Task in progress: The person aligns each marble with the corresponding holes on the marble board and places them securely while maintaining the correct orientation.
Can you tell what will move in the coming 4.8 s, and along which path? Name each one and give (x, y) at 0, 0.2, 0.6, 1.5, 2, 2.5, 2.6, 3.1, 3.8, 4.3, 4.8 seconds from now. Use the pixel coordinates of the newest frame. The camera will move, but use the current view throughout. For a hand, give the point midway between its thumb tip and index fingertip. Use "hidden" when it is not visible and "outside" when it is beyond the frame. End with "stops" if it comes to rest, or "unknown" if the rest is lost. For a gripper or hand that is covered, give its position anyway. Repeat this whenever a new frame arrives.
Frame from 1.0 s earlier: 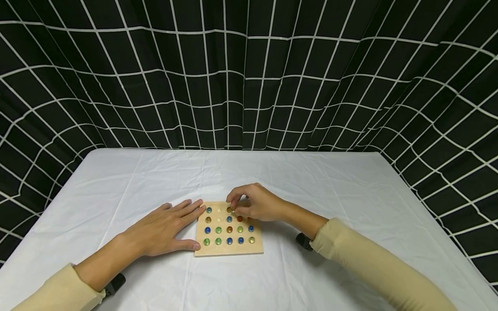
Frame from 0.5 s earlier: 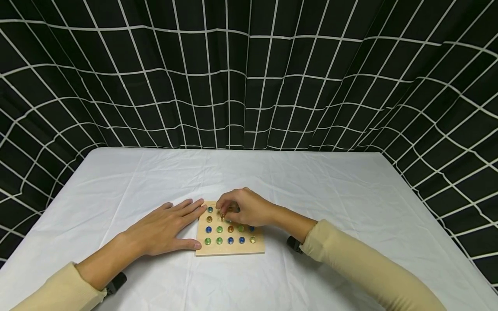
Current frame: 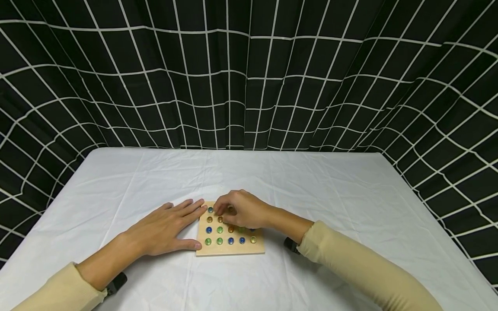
olive-yellow glass marble: hidden hidden (278, 217) (278, 217) (277, 216) (266, 208) (263, 207) (245, 205) (226, 208) (221, 209) hidden
right hand: (223, 216) (228, 212) (258, 205) (280, 216) (280, 216) (268, 209) (265, 207) (247, 205) (228, 209) (223, 208) unknown

